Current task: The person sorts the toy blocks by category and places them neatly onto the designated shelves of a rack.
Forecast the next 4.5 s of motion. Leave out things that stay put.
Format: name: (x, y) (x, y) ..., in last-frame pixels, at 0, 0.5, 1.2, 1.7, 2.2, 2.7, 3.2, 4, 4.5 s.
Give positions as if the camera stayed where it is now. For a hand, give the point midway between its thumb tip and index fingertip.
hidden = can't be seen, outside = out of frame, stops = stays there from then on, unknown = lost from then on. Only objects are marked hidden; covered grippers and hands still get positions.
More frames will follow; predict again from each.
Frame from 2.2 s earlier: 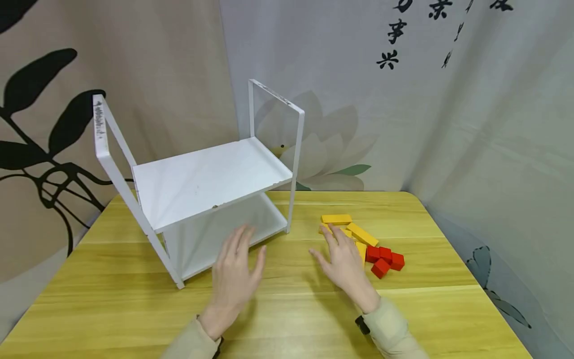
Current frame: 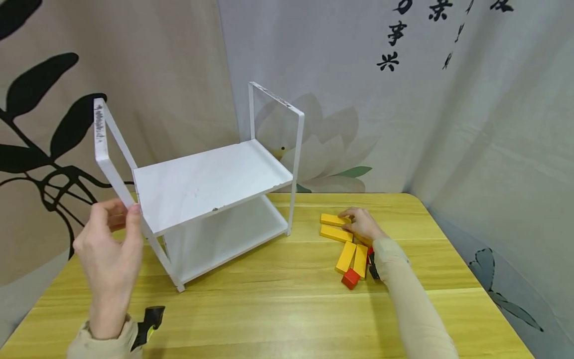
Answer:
yellow rectangular block: (335, 219) (335, 216) (340, 195) (325, 183) (279, 179) (221, 190) (182, 198) (173, 202) (173, 202)
right hand: (334, 221) (336, 219) (339, 200) (325, 191) (280, 188) (220, 199) (180, 206) (167, 216) (171, 217)

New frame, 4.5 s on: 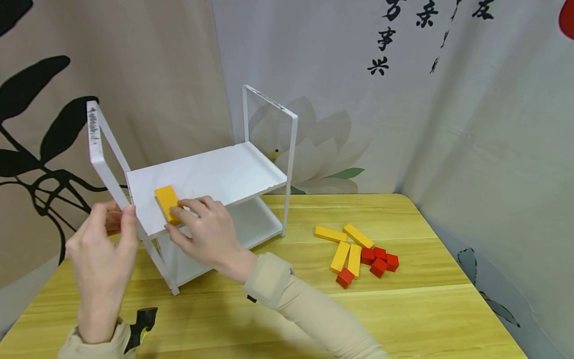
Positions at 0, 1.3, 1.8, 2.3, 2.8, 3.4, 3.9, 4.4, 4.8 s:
yellow rectangular block: (330, 234) (330, 234) (329, 234) (329, 234) (331, 232) (334, 221) (324, 208) (300, 199) (270, 191)
right hand: (166, 219) (322, 227) (327, 233) (326, 235) (327, 232) (328, 223) (321, 212) (298, 204) (269, 197)

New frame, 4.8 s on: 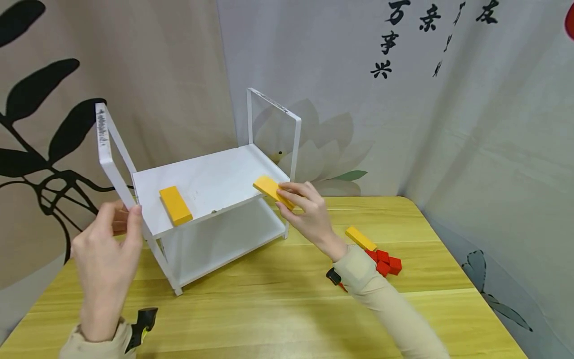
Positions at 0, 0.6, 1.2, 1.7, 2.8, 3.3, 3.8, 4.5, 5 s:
yellow rectangular block: (274, 192) (230, 192) (207, 195) (201, 195) stops
right hand: (272, 198) (226, 197) (203, 198) (196, 198) (189, 203) (198, 202) (235, 201) (326, 228) (353, 235)

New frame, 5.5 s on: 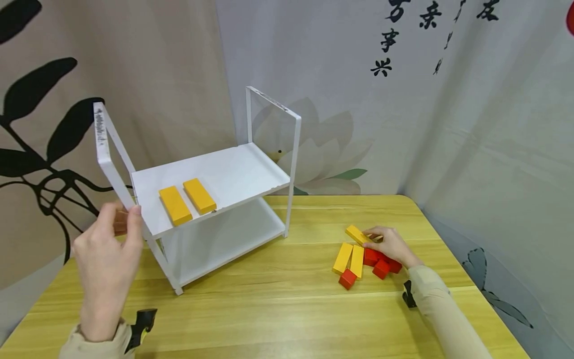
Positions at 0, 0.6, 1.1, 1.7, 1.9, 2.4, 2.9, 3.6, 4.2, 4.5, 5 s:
yellow rectangular block: (360, 235) (360, 235) (362, 231) (359, 221) (354, 214) (333, 207) (303, 196) (263, 186) (235, 187) (228, 188) (226, 189)
right hand: (357, 239) (357, 238) (359, 232) (355, 225) (351, 219) (332, 212) (301, 201) (261, 191) (231, 191) (224, 192) (224, 193)

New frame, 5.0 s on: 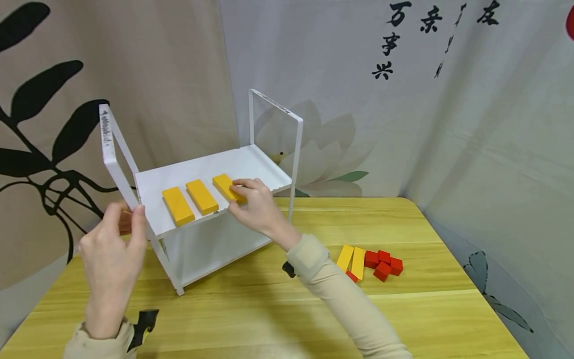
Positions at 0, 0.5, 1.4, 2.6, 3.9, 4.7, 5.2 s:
yellow rectangular block: (345, 258) (345, 258) (345, 258) (345, 258) (333, 246) (329, 232) (323, 221)
right hand: (226, 194) (226, 195) (240, 195) (339, 246) (333, 247) (331, 234) (326, 226)

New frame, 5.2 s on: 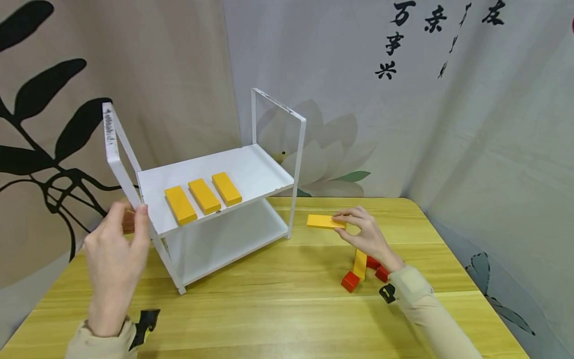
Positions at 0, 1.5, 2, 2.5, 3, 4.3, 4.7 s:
yellow rectangular block: (326, 221) (269, 183) (254, 179) (247, 181) stops
right hand: (328, 226) (271, 189) (255, 184) (245, 185) (240, 186) (271, 202) (302, 225)

